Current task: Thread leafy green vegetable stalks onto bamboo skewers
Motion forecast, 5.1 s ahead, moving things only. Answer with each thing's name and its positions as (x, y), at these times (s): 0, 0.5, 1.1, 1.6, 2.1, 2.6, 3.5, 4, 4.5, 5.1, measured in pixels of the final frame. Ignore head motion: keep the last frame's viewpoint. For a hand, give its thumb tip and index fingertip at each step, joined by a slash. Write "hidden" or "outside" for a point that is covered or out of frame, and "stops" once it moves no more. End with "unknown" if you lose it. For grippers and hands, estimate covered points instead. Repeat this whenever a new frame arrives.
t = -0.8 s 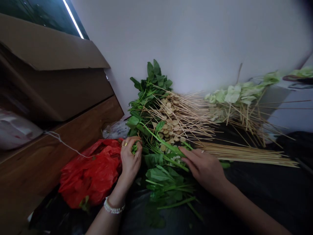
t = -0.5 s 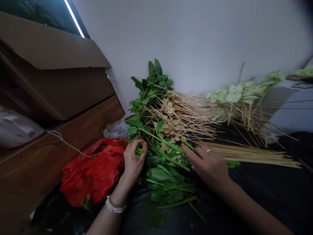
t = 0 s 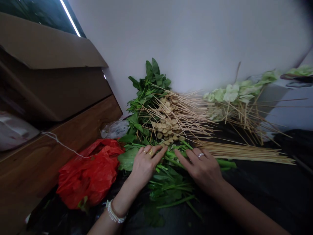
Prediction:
bunch of leafy green sprigs: (131, 159) (131, 159) (133, 148) (120, 169) (155, 183) (148, 185) stops
thick green vegetable stalk: (183, 160) (185, 159) (190, 145) (192, 144) (192, 142) (203, 135) hidden hidden hidden hidden
slender branching leafy stalk: (170, 157) (170, 157) (170, 157) (170, 157) (170, 157) (170, 157) (160, 152) (164, 130) (171, 133) (159, 139)
left hand: (160, 156)/(167, 147) (159, 157)/(163, 154) (132, 139)/(137, 141) (146, 151)/(149, 149) (206, 208)/(194, 165) (183, 165)/(185, 154) (18, 193)/(71, 174) (168, 219)/(173, 199) (155, 187)/(161, 180) (152, 164)/(156, 161)
right hand: (186, 157)/(176, 150) (183, 159)/(174, 151) (190, 148)/(185, 139) (192, 146)/(188, 137) (193, 145)/(188, 136) (208, 130)/(206, 129) (176, 160)/(173, 161) (187, 139)/(183, 147) (188, 150)/(181, 152) (184, 156)/(177, 149)

